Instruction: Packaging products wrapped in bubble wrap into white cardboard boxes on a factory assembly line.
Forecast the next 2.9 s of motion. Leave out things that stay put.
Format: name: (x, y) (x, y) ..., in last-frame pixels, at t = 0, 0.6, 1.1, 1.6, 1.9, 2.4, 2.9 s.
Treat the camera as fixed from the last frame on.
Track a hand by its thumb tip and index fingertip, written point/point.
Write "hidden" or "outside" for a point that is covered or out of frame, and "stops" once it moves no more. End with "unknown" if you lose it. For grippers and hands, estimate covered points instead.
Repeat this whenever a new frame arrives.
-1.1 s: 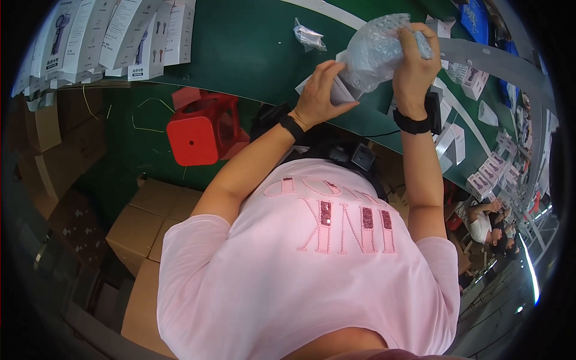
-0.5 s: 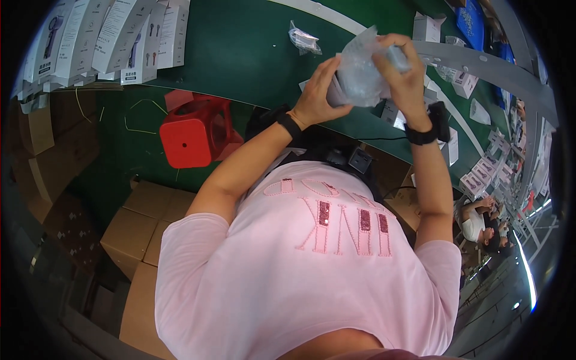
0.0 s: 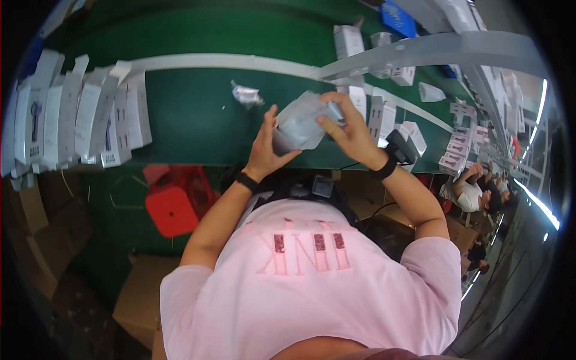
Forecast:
bubble-wrapped light blue product: (308, 121) (299, 130) (225, 146) (252, 147) (276, 134) (276, 141) (201, 150)
open white cardboard box: (288, 137) (295, 136) (230, 150) (259, 152) (282, 139) (282, 148) (215, 159)
white product box: (349, 42) (349, 42) (349, 42) (395, 80) (324, 114) (308, 121) (308, 121)
white product box with purple picture: (403, 75) (403, 75) (403, 75) (403, 75) (403, 75) (394, 70) (369, 119)
left hand: (299, 150)/(269, 107) (301, 157)/(289, 119) (243, 165)/(210, 139) (272, 168)/(236, 138) (293, 154)/(261, 123) (292, 160)/(262, 132) (229, 158)/(195, 145)
right hand: (320, 121)/(322, 102) (315, 141)/(313, 134) (350, 49)/(365, 38) (379, 86)/(402, 72) (330, 126)/(356, 98) (384, 76)/(405, 68) (301, 113)/(310, 83)

